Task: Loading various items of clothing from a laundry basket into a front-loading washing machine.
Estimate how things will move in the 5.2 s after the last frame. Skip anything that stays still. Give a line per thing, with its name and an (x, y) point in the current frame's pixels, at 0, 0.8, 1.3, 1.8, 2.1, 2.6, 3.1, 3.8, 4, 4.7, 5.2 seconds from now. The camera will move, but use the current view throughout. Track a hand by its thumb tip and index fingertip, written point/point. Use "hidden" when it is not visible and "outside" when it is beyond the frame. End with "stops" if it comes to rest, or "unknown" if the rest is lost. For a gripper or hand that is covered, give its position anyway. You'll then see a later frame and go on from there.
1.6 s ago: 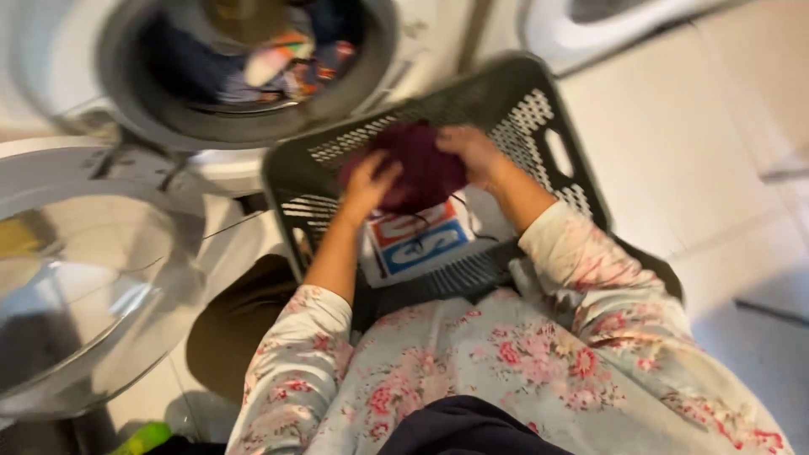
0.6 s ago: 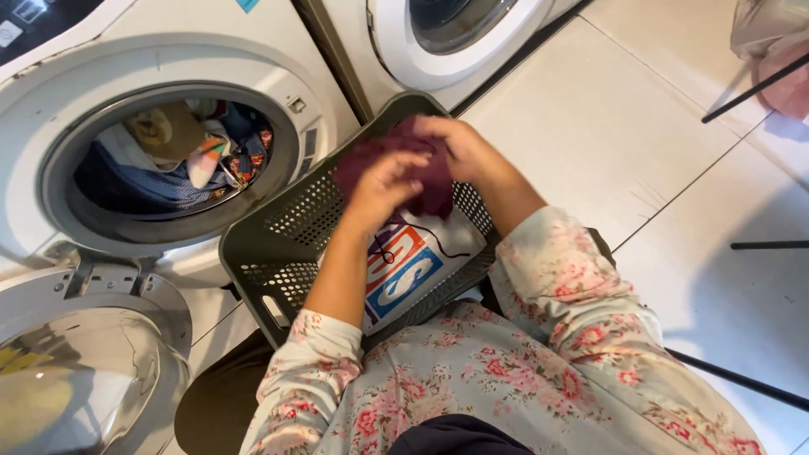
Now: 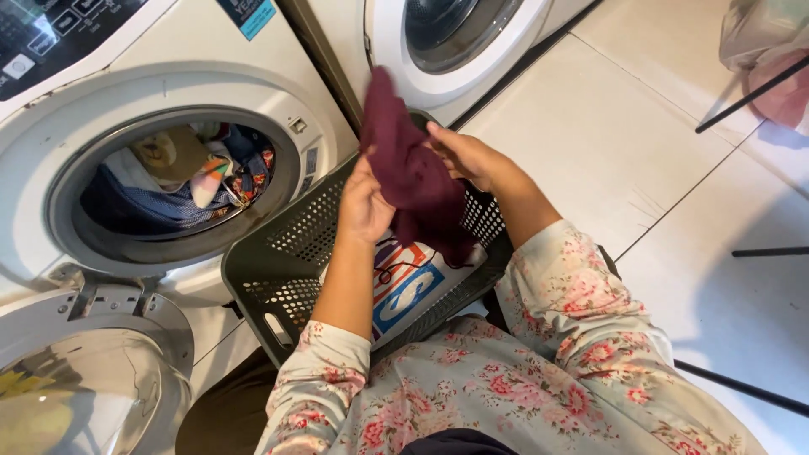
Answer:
maroon garment: (412, 171) (397, 190) (397, 198) (411, 203) (418, 215) (395, 209) (392, 209) (414, 199) (412, 195) (425, 180) (430, 179)
left hand: (382, 186)/(378, 148) (361, 163)/(361, 157) (354, 170)/(360, 159) (382, 182)/(334, 161) (401, 174)/(396, 160) (350, 174)/(343, 163) (340, 183)/(337, 177) (354, 177)/(351, 181) (353, 174)/(356, 174) (403, 220)/(402, 216) (382, 203)/(381, 190)
right hand: (431, 125)/(427, 146) (392, 175)/(385, 167) (412, 151)/(415, 153) (421, 150)/(419, 154) (405, 155)/(399, 156) (403, 161)/(403, 168) (413, 165)/(409, 155) (450, 124)/(439, 122) (446, 123)/(437, 118) (440, 126)/(435, 107) (485, 97)/(485, 77)

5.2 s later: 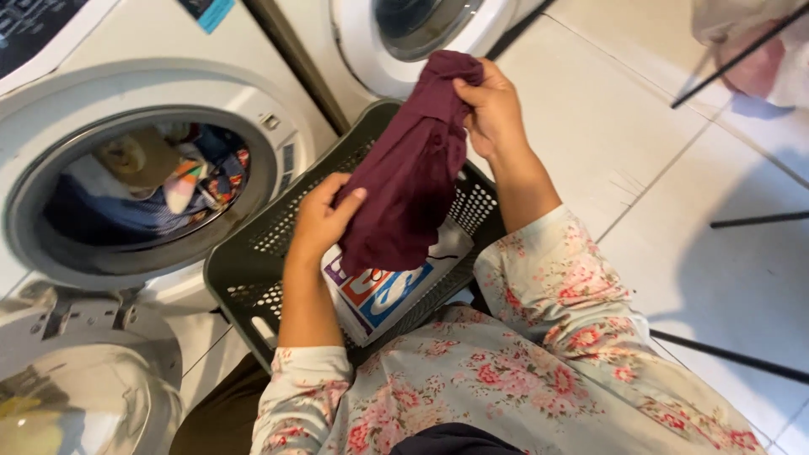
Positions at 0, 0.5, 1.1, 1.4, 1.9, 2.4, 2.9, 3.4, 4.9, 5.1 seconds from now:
maroon garment: (407, 171) (387, 174) (411, 175) (408, 169) (400, 175) (392, 208) (371, 193) (372, 189) (378, 207) (382, 216)
left hand: (360, 198)/(358, 184) (338, 176)/(346, 171) (389, 207)/(380, 205) (342, 182)/(347, 184) (343, 192)/(342, 184) (341, 170)/(315, 165) (348, 187)/(328, 159) (339, 172)/(341, 166) (342, 179)/(340, 190) (358, 204)/(358, 200)
right hand: (457, 84)/(456, 63) (413, 114)/(405, 79) (412, 120)/(410, 103) (427, 101)/(429, 88) (434, 104)/(427, 85) (376, 169)/(368, 149) (413, 136)/(403, 144) (390, 204)/(369, 187) (375, 170)/(367, 161) (389, 213)/(377, 215)

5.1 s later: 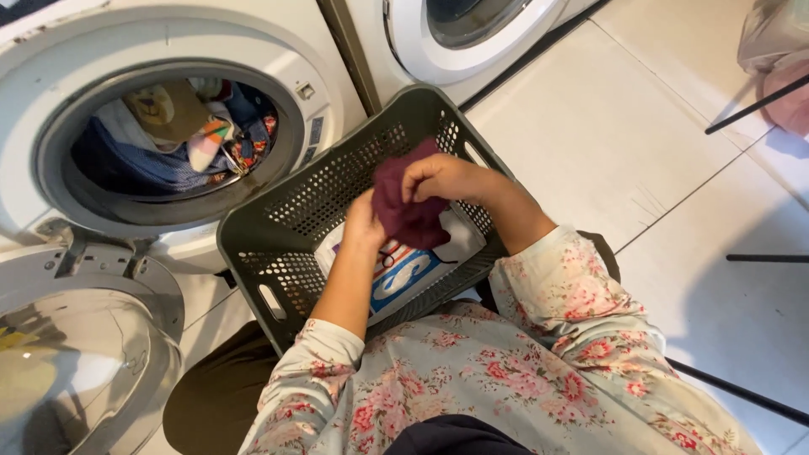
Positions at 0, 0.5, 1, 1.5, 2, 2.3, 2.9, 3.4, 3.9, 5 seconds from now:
maroon garment: (410, 202) (414, 172) (401, 180) (407, 179) (418, 163) (399, 141) (231, 188) (168, 146) (185, 157) (287, 260)
bundle of blue and multicolored clothes: (183, 136) (183, 136) (183, 136) (183, 136) (183, 136) (183, 136) (183, 136) (165, 149) hidden (276, 176)
left hand: (385, 188)/(386, 183) (374, 181)/(375, 170) (372, 160)/(355, 148) (358, 156)/(393, 170) (356, 135)/(406, 143) (376, 146)/(389, 150) (247, 189)/(256, 188) (179, 133)/(177, 152) (194, 146)/(191, 149) (321, 228)/(292, 224)
right hand: (419, 200)/(408, 200) (417, 153)/(415, 147) (450, 160)/(429, 101) (411, 161)/(404, 147) (455, 119)/(457, 112) (452, 122)/(430, 127) (298, 177)/(290, 150) (195, 123)/(235, 118) (194, 115)/(225, 110) (329, 216)/(337, 197)

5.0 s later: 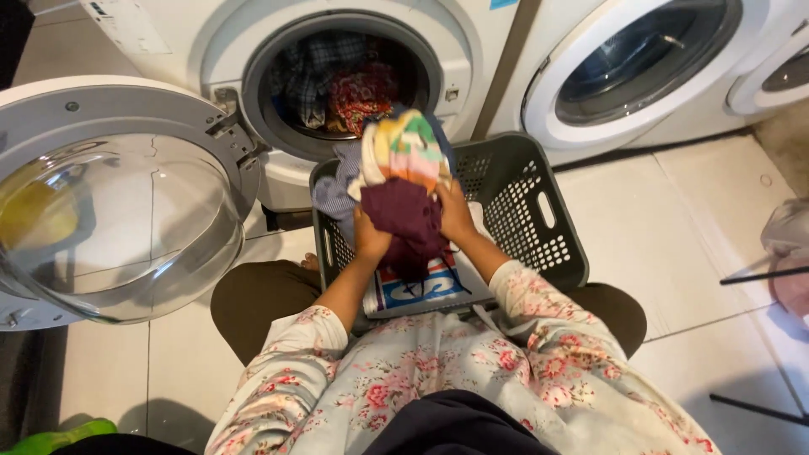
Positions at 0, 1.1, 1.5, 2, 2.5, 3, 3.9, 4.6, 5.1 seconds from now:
maroon garment: (404, 221) (367, 204) (367, 204) (367, 204) hidden hidden hidden hidden hidden
bundle of blue and multicolored clothes: (392, 154) (381, 202) stops
bundle of floral and plaid clothes: (339, 86) (344, 100) (348, 109) (340, 86) (359, 172) (374, 212) (385, 217) (385, 218) (398, 204)
brown batik garment: hidden hidden hidden (386, 84) (390, 104) (392, 146) (451, 193) (450, 207) (480, 170)
left hand: (401, 214)/(375, 199) (355, 111)/(337, 121) (352, 109)/(338, 118) (347, 118)/(340, 116) (395, 245)/(387, 228) (426, 211)/(411, 214) (395, 256)/(393, 240) (375, 259)/(372, 227) (446, 225)/(427, 189)
right hand: (421, 207)/(433, 195) (354, 110)/(376, 118) (343, 94)/(358, 107) (361, 119)/(366, 105) (412, 249)/(415, 233) (439, 214)/(446, 212) (397, 238)/(400, 213) (456, 217)/(470, 203) (494, 147)/(494, 142)

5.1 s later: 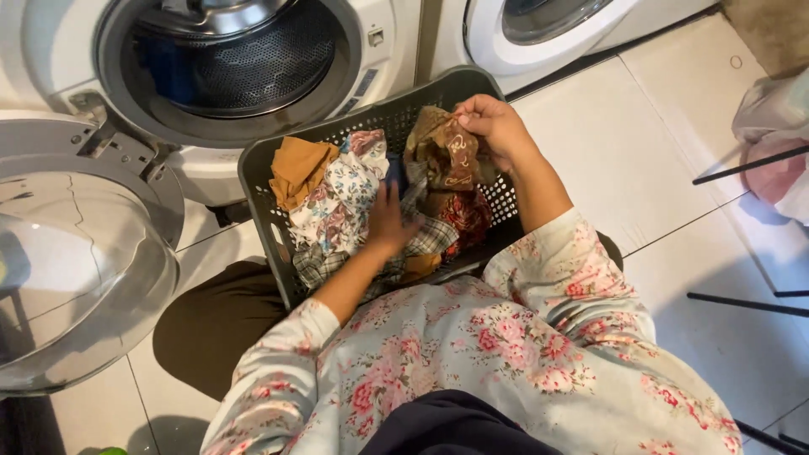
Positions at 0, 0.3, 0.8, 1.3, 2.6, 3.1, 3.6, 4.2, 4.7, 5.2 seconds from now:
bundle of floral and plaid clothes: (360, 215) (399, 235) stops
brown batik garment: (447, 149) (459, 155) (435, 172) (432, 173) (452, 193) (452, 192) (434, 175) (432, 164) (433, 162) (429, 187)
left hand: (423, 217)/(393, 180) (407, 140)/(407, 132) (388, 92)/(395, 93) (361, 109)/(366, 107) (424, 136)/(432, 139) (420, 131)/(423, 131) (372, 93)/(375, 93) (338, 116)/(326, 104) (453, 169)/(438, 148) (427, 148)/(426, 139)
right hand: (458, 119)/(457, 112) (510, 94)/(506, 91) (454, 139)/(477, 98) (509, 115)/(502, 98) (482, 119)/(479, 116) (459, 131)/(457, 96) (475, 129)/(476, 120) (506, 120)/(497, 107) (479, 109)/(491, 84) (442, 144)/(427, 120)

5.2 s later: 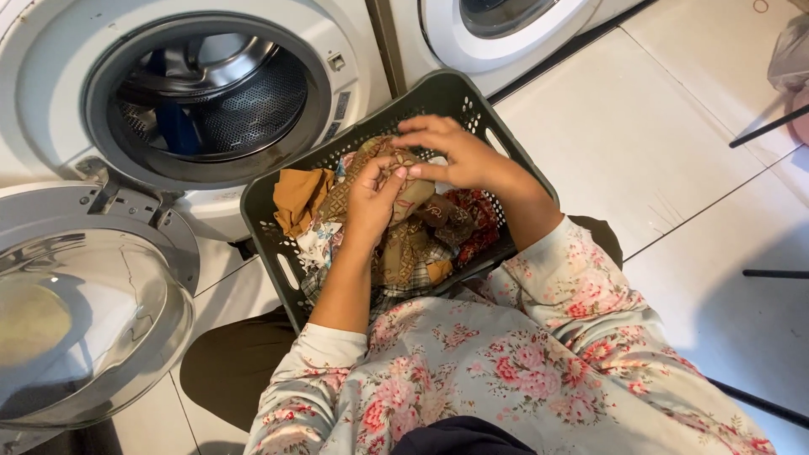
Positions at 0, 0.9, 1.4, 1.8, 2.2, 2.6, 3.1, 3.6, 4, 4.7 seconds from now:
brown batik garment: (407, 209) (409, 198) (406, 200) (407, 198) (405, 201) (407, 202) (404, 199) (409, 199) (410, 188) (413, 198)
left hand: (401, 167)/(400, 158) (373, 163)/(371, 167) (386, 169)/(373, 165) (391, 174)/(382, 169) (397, 176)/(379, 164) (398, 178)/(382, 167) (375, 173)/(371, 159) (365, 168)/(367, 164) (371, 163)/(377, 158) (411, 187)/(399, 150)
right hand: (409, 166)/(392, 143) (430, 138)/(424, 120) (424, 151)/(424, 134) (437, 134)/(430, 129) (442, 144)/(438, 140) (444, 140)/(438, 138) (437, 149)/(430, 121) (441, 142)/(438, 132) (426, 139)/(435, 121) (440, 154)/(429, 151)

